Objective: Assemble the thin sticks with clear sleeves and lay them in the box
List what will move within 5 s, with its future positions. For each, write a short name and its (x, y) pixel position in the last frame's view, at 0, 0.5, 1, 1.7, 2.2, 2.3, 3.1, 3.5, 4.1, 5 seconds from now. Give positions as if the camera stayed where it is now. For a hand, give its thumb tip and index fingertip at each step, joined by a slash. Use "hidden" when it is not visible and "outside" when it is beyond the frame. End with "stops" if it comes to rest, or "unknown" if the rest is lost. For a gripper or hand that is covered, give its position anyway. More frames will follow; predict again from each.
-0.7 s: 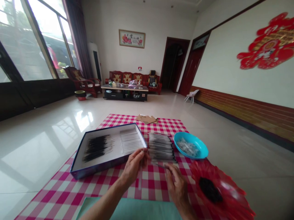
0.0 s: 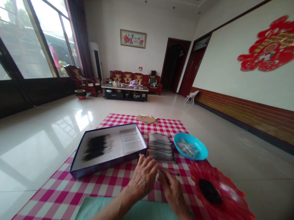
clear pen barrel: (149, 165) (153, 175) (151, 180) (153, 176) (154, 175) (153, 175) (153, 174) (151, 181) stops
translucent pen grip sleeve: (158, 176) (161, 172) (160, 175) (161, 171) (162, 170) (162, 171) (161, 170) (161, 174) stops
left hand: (155, 171)/(159, 168) (155, 174)/(157, 177) (159, 175)/(154, 181) (159, 173)/(156, 179) (159, 174)/(158, 177) (158, 174)/(158, 177) (157, 174)/(158, 177) (160, 176)/(156, 182) stops
right hand: (160, 175)/(159, 170) (164, 170)/(162, 172) (164, 171)/(160, 172) (165, 169)/(162, 169) (166, 168)/(161, 166) (165, 168)/(161, 167) (164, 169)/(160, 167) (164, 172)/(160, 169) stops

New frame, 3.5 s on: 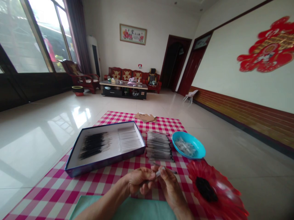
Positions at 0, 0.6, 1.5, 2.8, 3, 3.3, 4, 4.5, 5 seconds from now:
clear pen barrel: (149, 179) (150, 178) (149, 179) (150, 177) (149, 174) (152, 174) (151, 172) (150, 173) (127, 127)
translucent pen grip sleeve: (159, 173) (160, 172) (160, 172) (168, 165) (167, 164) (167, 164) (188, 141) hidden hidden
left hand: (158, 174)/(154, 180) (158, 174)/(156, 179) (158, 174)/(155, 180) (157, 169)/(156, 178) (156, 168)/(155, 174) (156, 170)/(159, 170) (155, 168)/(154, 174) (154, 171)/(157, 173) (130, 128)/(131, 129)
right hand: (162, 170)/(158, 168) (163, 170)/(160, 168) (164, 169)/(159, 168) (170, 165)/(166, 163) (170, 164)/(167, 162) (171, 164)/(167, 161) (185, 140)/(185, 137) (160, 173)/(159, 168) (158, 174)/(156, 171)

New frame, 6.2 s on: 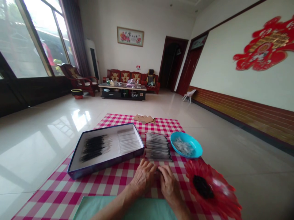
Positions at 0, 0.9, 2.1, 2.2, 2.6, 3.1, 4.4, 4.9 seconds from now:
clear pen barrel: (151, 169) (145, 172) (143, 172) stops
small black pen tip: (161, 170) (160, 171) (158, 170) (158, 170) (158, 169) (158, 170) (159, 191) (163, 174)
left hand: (155, 172)/(158, 170) (156, 173)/(156, 176) (153, 172)/(152, 174) (153, 172)/(152, 174) (153, 172)/(153, 174) (154, 172)/(153, 175) (152, 170)/(152, 171) (152, 170)/(152, 170)
right hand: (162, 173)/(156, 167) (161, 169)/(159, 170) (159, 169)/(159, 166) (159, 169)/(157, 168) (159, 170)/(158, 166) (159, 170)/(158, 166) (162, 198)/(158, 197) (163, 173)/(161, 171)

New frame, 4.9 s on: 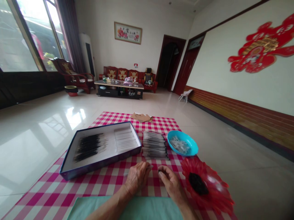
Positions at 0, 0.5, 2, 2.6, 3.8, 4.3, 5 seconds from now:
clear pen barrel: (139, 170) (139, 170) (139, 171) (136, 170) (118, 162) (69, 151) (127, 154)
thin black pen refill: hidden hidden (154, 170) (154, 168) (130, 155) (88, 150) hidden
left hand: (149, 168)/(149, 169) (149, 168)/(149, 170) (153, 172)/(156, 169) (150, 171)/(154, 168) (137, 159)/(136, 162) (87, 155)/(89, 157) (136, 148)/(139, 147)
right hand: (160, 172)/(158, 169) (159, 170)/(157, 169) (156, 170)/(154, 170) (166, 166)/(164, 163) (158, 169)/(158, 164) (157, 170)/(156, 165) (158, 170)/(154, 168)

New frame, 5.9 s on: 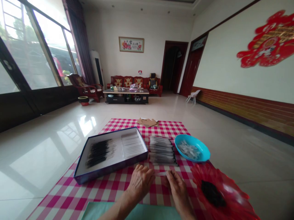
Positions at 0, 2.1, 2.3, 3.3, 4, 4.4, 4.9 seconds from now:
clear pen barrel: (153, 174) (156, 185) (157, 177) (158, 181) (157, 187) (155, 178) (155, 186)
translucent pen grip sleeve: (163, 174) (166, 178) (166, 172) (166, 173) (166, 178) (163, 173) (165, 178)
left hand: (154, 175)/(153, 178) (163, 180)/(161, 186) (162, 177)/(161, 180) (164, 178)/(163, 183) (164, 181)/(160, 186) (159, 177)/(159, 182) (164, 181)/(159, 187)

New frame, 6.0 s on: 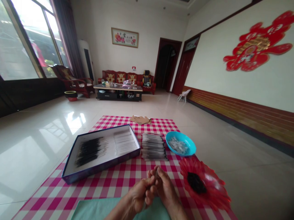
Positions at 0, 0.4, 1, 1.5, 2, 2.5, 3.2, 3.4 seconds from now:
clear pen barrel: (149, 186) (149, 182) (150, 180) (152, 191) (150, 174) (148, 169) (146, 173) (145, 172)
translucent pen grip sleeve: (155, 173) (155, 172) (156, 171) (166, 166) (161, 166) (162, 157) hidden hidden
left hand: (155, 175)/(154, 184) (156, 175)/(156, 169) (157, 175)/(156, 182) (156, 181)/(158, 191) (154, 169)/(155, 175) (151, 166)/(152, 171) (149, 166)/(151, 169) (148, 165)/(150, 168)
right hand: (159, 168)/(155, 167) (158, 167)/(156, 167) (160, 166)/(156, 164) (166, 164)/(164, 162) (163, 164)/(161, 162) (162, 154)/(161, 152) (163, 149)/(162, 147) (156, 164)/(155, 162)

